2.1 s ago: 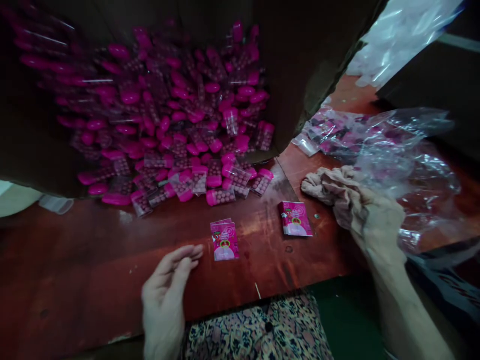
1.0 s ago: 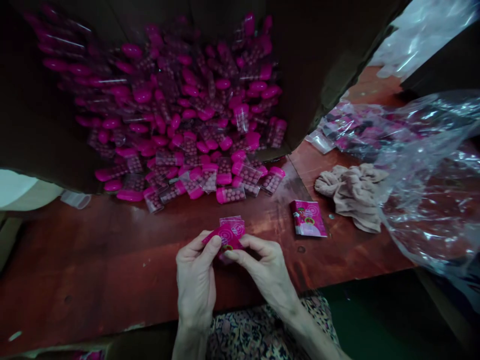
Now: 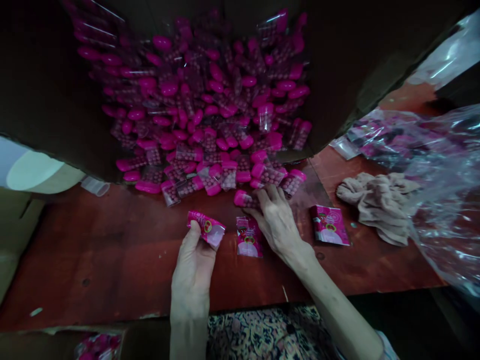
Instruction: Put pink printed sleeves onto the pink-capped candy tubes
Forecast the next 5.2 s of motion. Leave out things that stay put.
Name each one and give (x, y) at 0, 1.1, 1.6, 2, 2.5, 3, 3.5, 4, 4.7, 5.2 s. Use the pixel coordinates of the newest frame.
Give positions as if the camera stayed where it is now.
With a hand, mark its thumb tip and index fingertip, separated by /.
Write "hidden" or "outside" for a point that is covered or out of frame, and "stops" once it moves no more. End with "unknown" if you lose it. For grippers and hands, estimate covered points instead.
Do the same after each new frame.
pink printed sleeve: (205, 229) (215, 217) (221, 213) (220, 216) (222, 219) (229, 217) (225, 219) (228, 220) (224, 220) (224, 217)
pink-capped clear candy tube: (248, 200) (243, 239) (247, 236) (245, 243) (248, 245) (256, 244) (246, 243) (246, 242) (243, 242) (240, 240)
left hand: (198, 220)/(195, 220) (213, 216)/(214, 220) (230, 219)/(235, 221) (233, 223)/(233, 229) (244, 230)/(240, 230) (249, 225)/(252, 235) (239, 227)/(246, 243) (236, 232)/(244, 232) (228, 236)/(242, 236) (225, 237)/(236, 251)
right hand: (250, 203)/(250, 199) (239, 243)/(248, 240) (236, 242)/(249, 233) (235, 249)/(246, 239) (240, 251)/(247, 238) (245, 247)/(253, 237) (243, 248)/(246, 239) (245, 247)/(247, 240) (242, 251)/(244, 226) (238, 248)/(238, 234)

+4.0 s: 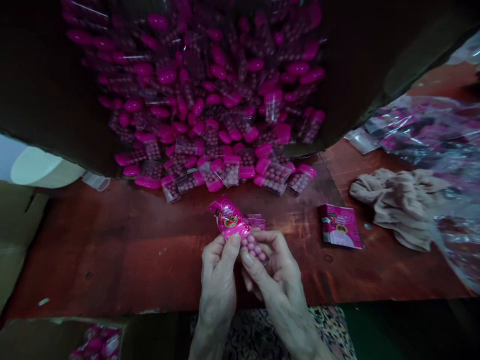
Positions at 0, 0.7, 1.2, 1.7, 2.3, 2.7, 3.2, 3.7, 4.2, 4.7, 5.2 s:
pink printed sleeve: (229, 219) (224, 219) (224, 216) (229, 220) (218, 227) (212, 228) (214, 230) (219, 232) (210, 232) (208, 242) (208, 232)
pink-capped clear candy tube: (248, 243) (244, 243) (242, 241) (246, 243) (242, 247) (237, 249) (237, 251) (239, 254) (236, 251) (231, 252) (235, 245)
left hand: (237, 232)/(246, 232) (228, 236)/(244, 237) (225, 237)/(236, 253) (229, 237)/(239, 245) (225, 236)/(232, 225) (218, 241)/(227, 230) (212, 238)/(228, 240) (217, 241)/(230, 240) (192, 230)/(187, 224) (186, 231)/(204, 224) (211, 240)/(207, 227)
right hand: (247, 249)/(249, 241) (244, 253)/(246, 226) (239, 249)/(240, 233) (238, 249)/(237, 243) (238, 257)/(232, 242) (232, 258)/(230, 250) (233, 257)/(230, 252) (235, 263)/(234, 245) (234, 255)/(227, 245) (235, 255)/(225, 235) (237, 254)/(231, 228)

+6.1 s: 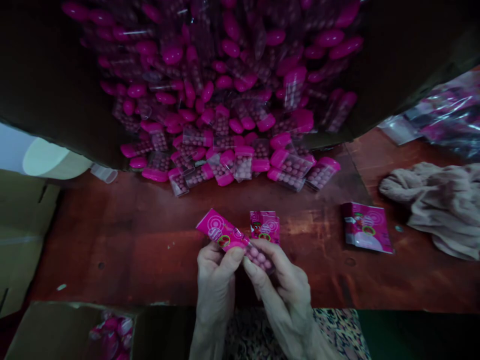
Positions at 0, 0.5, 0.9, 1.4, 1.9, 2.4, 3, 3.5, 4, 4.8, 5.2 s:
pink printed sleeve: (222, 232) (216, 223) (220, 217) (221, 218) (224, 216) (226, 215) (216, 222) (215, 230) (212, 235) (218, 253) (225, 241)
pink-capped clear candy tube: (251, 253) (239, 246) (239, 252) (245, 248) (245, 249) (247, 243) (238, 249) (240, 258) (240, 257) (245, 265) (254, 254)
left hand: (240, 245)/(239, 245) (225, 241)/(228, 238) (218, 232)/(230, 236) (241, 232)/(247, 237) (225, 237)/(238, 229) (230, 236)/(241, 231) (217, 237)/(234, 231) (236, 241)/(244, 241) (168, 235)/(182, 211) (209, 238)/(218, 238) (216, 238)/(209, 230)
right hand: (249, 260)/(245, 246) (241, 258)/(234, 229) (240, 266)/(240, 234) (246, 264)/(238, 244) (247, 259)/(241, 266) (248, 254)/(243, 258) (241, 259)/(231, 256) (236, 267)/(225, 246) (244, 258)/(248, 279) (240, 263)/(227, 243) (250, 250)/(237, 236)

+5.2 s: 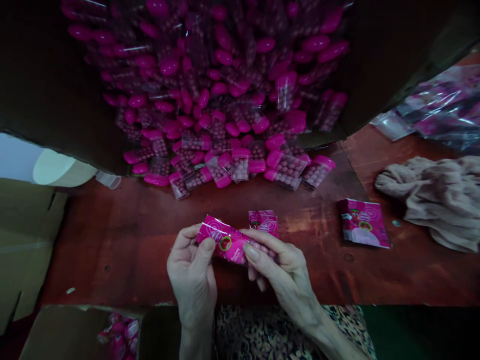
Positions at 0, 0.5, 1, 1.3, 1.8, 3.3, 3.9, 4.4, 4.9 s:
pink printed sleeve: (223, 240) (231, 234) (219, 220) (229, 225) (215, 216) (248, 222) (262, 229) (274, 220) (267, 215)
pink-capped clear candy tube: (251, 251) (256, 252) (236, 250) (245, 253) (225, 252) (246, 255) (247, 258) (257, 244) (255, 247)
left hand: (214, 237)/(207, 230) (248, 252)/(249, 243) (212, 232)/(221, 238) (231, 236)/(239, 232) (212, 231)/(234, 230) (241, 242)/(251, 247) (261, 255)/(258, 249) (254, 244)/(256, 221) (268, 246)/(248, 222)
right hand: (247, 248)/(235, 235) (253, 249)/(247, 236) (232, 254)/(233, 271) (237, 257)/(229, 251) (250, 251)/(236, 235) (247, 235)/(243, 246) (240, 246)/(239, 249) (276, 239)/(260, 219) (274, 236)/(256, 242)

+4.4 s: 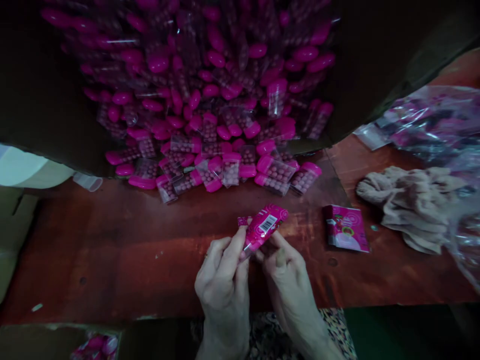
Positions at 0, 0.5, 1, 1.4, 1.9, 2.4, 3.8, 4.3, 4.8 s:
pink printed sleeve: (263, 228) (257, 223) (249, 226) (238, 224) (225, 218) (214, 216) (183, 255) (169, 255) (183, 235)
pink-capped clear candy tube: (246, 252) (245, 256) (239, 263) (232, 262) (236, 253) (228, 254) (198, 305) (187, 306) (196, 274)
left hand: (243, 252)/(245, 229) (257, 255)/(238, 230) (244, 261)/(233, 237) (237, 257)/(227, 235) (228, 248)/(230, 233) (228, 250)/(226, 224) (161, 317)/(167, 313) (147, 315)/(147, 322) (156, 273)/(156, 291)
right hand: (265, 249)/(249, 226) (263, 245)/(245, 251) (247, 254)/(237, 267) (246, 258)/(229, 240) (238, 267)/(247, 228) (232, 276)/(238, 240) (184, 340)/(174, 308) (166, 344)/(161, 295) (178, 301)/(181, 274)

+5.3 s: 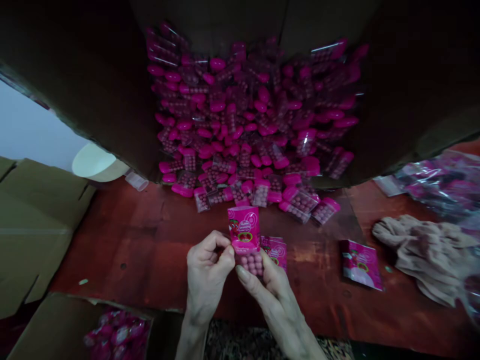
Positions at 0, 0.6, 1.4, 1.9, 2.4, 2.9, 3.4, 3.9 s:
pink printed sleeve: (244, 229) (242, 229) (242, 234) (235, 234) (226, 233) (230, 233) (231, 232) (228, 242)
left hand: (230, 247)/(233, 257) (234, 247)/(236, 254) (242, 243)/(253, 238) (238, 241)/(252, 236) (222, 232)/(242, 232) (236, 244)/(251, 239) (214, 234)/(206, 215) (232, 236)/(220, 223)
right hand: (242, 268)/(236, 250) (245, 266)/(242, 264) (251, 264)/(245, 259) (246, 265)/(239, 255) (241, 269)/(239, 254) (240, 263)/(232, 256) (250, 252)/(240, 234) (251, 256)/(239, 239)

